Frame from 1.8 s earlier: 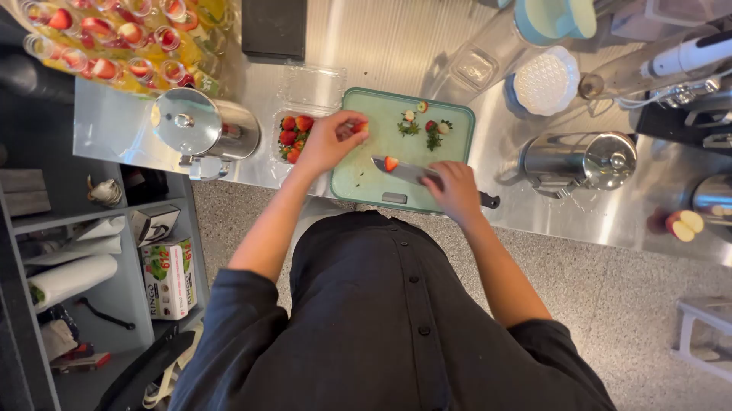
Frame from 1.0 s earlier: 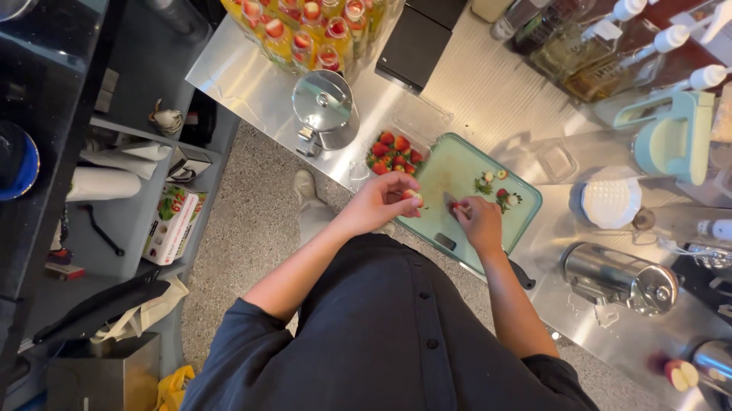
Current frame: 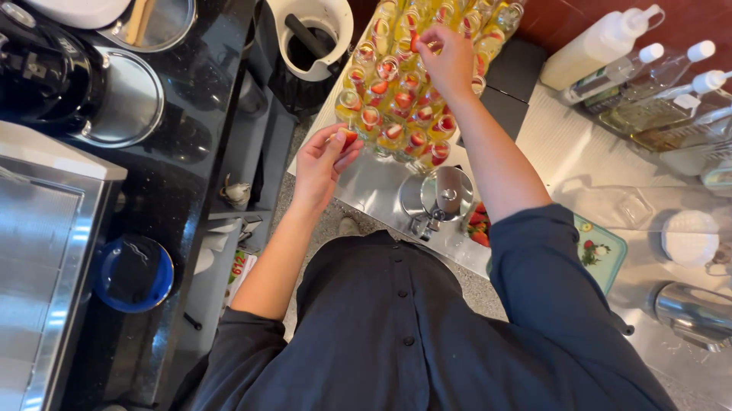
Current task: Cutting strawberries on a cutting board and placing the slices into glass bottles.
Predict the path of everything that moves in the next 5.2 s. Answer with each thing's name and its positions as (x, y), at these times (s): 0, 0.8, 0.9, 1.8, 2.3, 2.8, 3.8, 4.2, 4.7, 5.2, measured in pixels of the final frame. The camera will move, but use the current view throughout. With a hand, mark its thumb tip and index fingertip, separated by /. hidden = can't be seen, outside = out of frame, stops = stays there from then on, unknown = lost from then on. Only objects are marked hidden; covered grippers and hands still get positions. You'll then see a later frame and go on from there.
strawberry slice: (415, 42) (404, 52) (405, 52) (408, 54) hidden hidden hidden hidden hidden hidden
cut strawberry piece: (348, 138) (348, 106) (347, 101) (349, 94) (378, 40) (378, 13) (384, 21) (383, 27) hidden hidden
strawberry slice: hidden hidden hidden hidden hidden outside (492, 46) (482, 53) hidden hidden
left hand: (339, 137)/(345, 126) (339, 102)/(346, 96) (338, 98)/(345, 91) (341, 92)/(348, 85) (369, 40)/(375, 37) (376, 21)/(379, 8) (382, 23)/(385, 22) (379, 25)/(378, 26) (382, 16)/(382, 20) (475, 171)/(473, 172)
right hand: (419, 45)/(421, 44) (409, 53)/(409, 55) (412, 55)/(410, 57) (417, 61)/(414, 58) (384, 54)/(371, 32) (429, 11)/(431, 1) (485, 52)/(494, 42) (481, 51)/(487, 55) (548, 68)/(551, 64) (601, 231)/(611, 225)

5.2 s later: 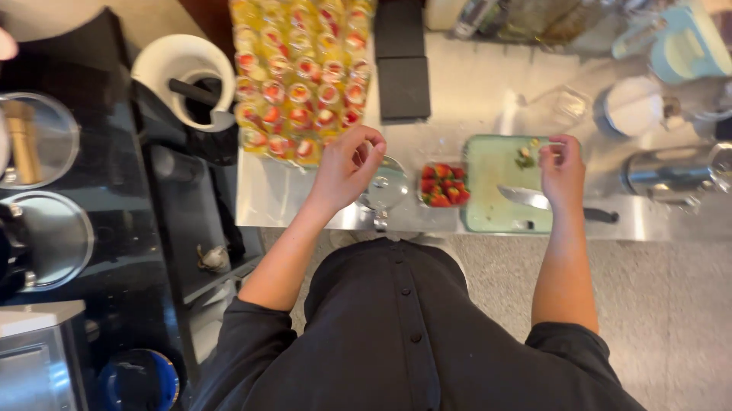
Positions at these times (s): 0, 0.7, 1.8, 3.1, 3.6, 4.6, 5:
black-handled kitchen knife: (551, 204) (612, 224) (653, 237) (597, 221) (591, 229) (564, 227) (583, 225)
red strawberry: hidden (463, 194) (576, 208) (539, 211) (528, 201) (529, 197) (536, 199)
left hand: (383, 149)/(382, 150) (479, 209)/(470, 197) (582, 219)/(588, 203) (543, 219)/(538, 202) (531, 205)/(527, 198) (529, 201)/(525, 195) (538, 207)/(542, 198)
right hand: (545, 150)/(552, 141) (600, 238)/(616, 212) (580, 208)/(574, 196) (618, 235)/(642, 202) (613, 264)/(607, 256) (580, 271)/(580, 267) (600, 259)/(605, 250)

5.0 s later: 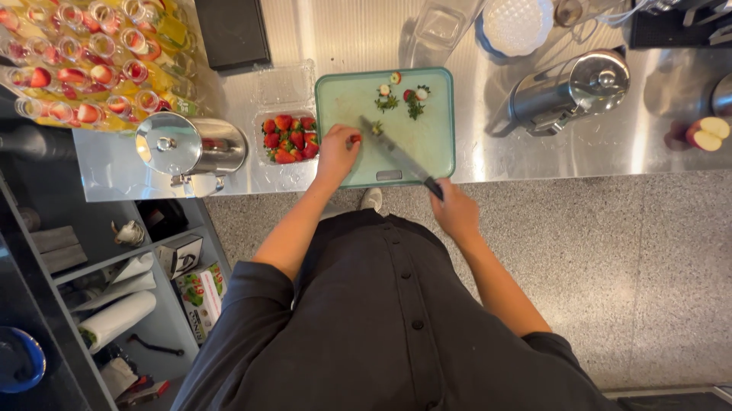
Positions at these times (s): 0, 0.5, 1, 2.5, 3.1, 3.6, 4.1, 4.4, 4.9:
black-handled kitchen knife: (406, 160) (417, 159) (406, 154) (368, 156) (367, 156) (367, 155) (362, 155) stops
leafy strawberry top: (376, 129) (366, 103) (353, 99) stops
left hand: (360, 146)/(360, 136) (389, 136)/(379, 105) (356, 153)/(349, 141) (353, 145)/(349, 144) (344, 146)/(351, 121) (352, 145)/(353, 138) stops
right hand: (432, 194)/(438, 184) (441, 190)/(446, 176) (426, 200)/(427, 183) (403, 194)/(399, 176) (402, 198)/(397, 179) stops

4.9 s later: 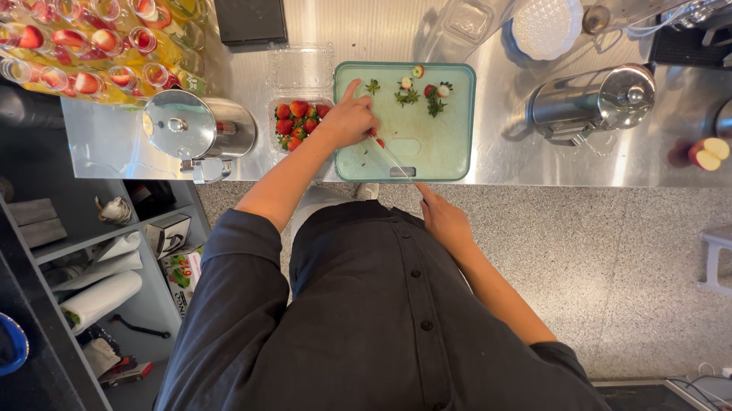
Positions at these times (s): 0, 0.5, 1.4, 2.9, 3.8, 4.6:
black-handled kitchen knife: (396, 162) (393, 154) (435, 150) (439, 156) stops
red strawberry: (374, 135) (373, 133) (358, 98) (85, 135) (11, 123) outside
strawberry slice: hidden (390, 145) (390, 145) (277, 96) outside hidden
left hand: (365, 135)/(368, 131) (363, 139)/(373, 131) (365, 113)/(362, 91) (79, 136)/(81, 121) (4, 122)/(10, 112) (12, 11)/outside
right hand: (422, 205)/(418, 183) (420, 188)/(414, 169) (453, 162)/(463, 139) (335, 92)/(340, 83) outside outside

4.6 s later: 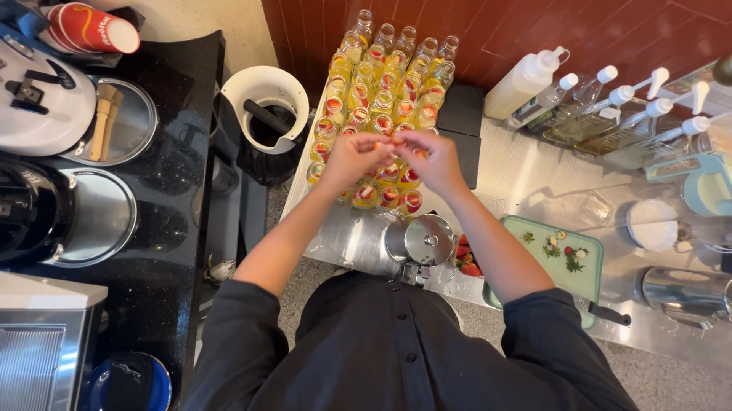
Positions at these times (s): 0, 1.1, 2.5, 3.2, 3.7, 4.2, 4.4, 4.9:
red strawberry: (391, 140) (353, 75) hidden hidden hidden hidden hidden hidden
strawberry slice: (398, 139) (412, 93) hidden hidden hidden hidden hidden hidden
red strawberry: hidden hidden (482, 246) (558, 275) (617, 303) (639, 308) (632, 312) (617, 313)
left hand: (390, 150)/(390, 142) (355, 80)/(357, 76) (499, 261)/(500, 256) (543, 283)/(540, 272) (607, 301)/(604, 294) (630, 309)/(630, 296) (622, 308)/(622, 305) (599, 301)/(596, 308)
right hand: (397, 151)/(395, 134) (412, 95)/(412, 98) (485, 259)/(477, 245) (550, 286)/(561, 263) (629, 314)/(636, 307) (648, 321)/(659, 306) (649, 320)/(655, 314) (642, 325)/(648, 322)

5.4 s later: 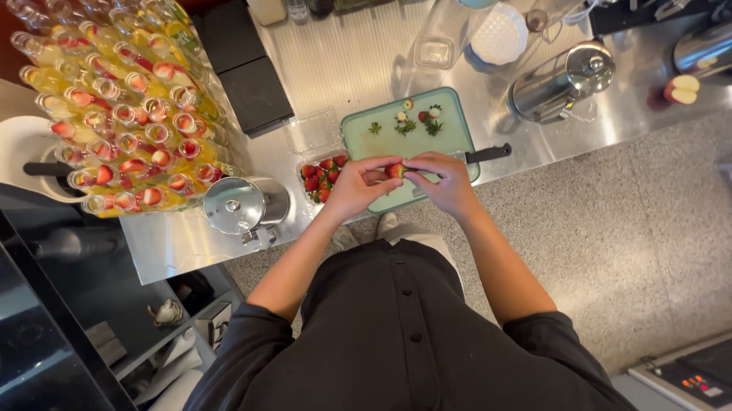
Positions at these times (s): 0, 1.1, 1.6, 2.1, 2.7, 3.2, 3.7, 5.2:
black-handled kitchen knife: (457, 159) (449, 171) (441, 172) (420, 174) (430, 178) (433, 177) (457, 161) (416, 175)
red strawberry: (395, 170) (404, 168) (420, 165) (418, 164) (416, 163) (416, 164) hidden (407, 164)
pale strawberry top: hidden hidden hidden hidden hidden (433, 160) (455, 137) (438, 117)
left hand: (400, 187)/(398, 159) (412, 176)/(397, 162) (427, 168)/(418, 159) (424, 167)/(415, 164) (423, 166)/(415, 162) (421, 168)/(416, 161) (462, 154)/(452, 148) (413, 170)/(410, 166)
right hand: (406, 174)/(404, 166) (512, 174)/(499, 149) (502, 187)/(499, 182) (478, 189)/(479, 183) (487, 194)/(488, 189) (490, 189)/(492, 181) (517, 176)/(520, 160) (472, 191)/(461, 178)

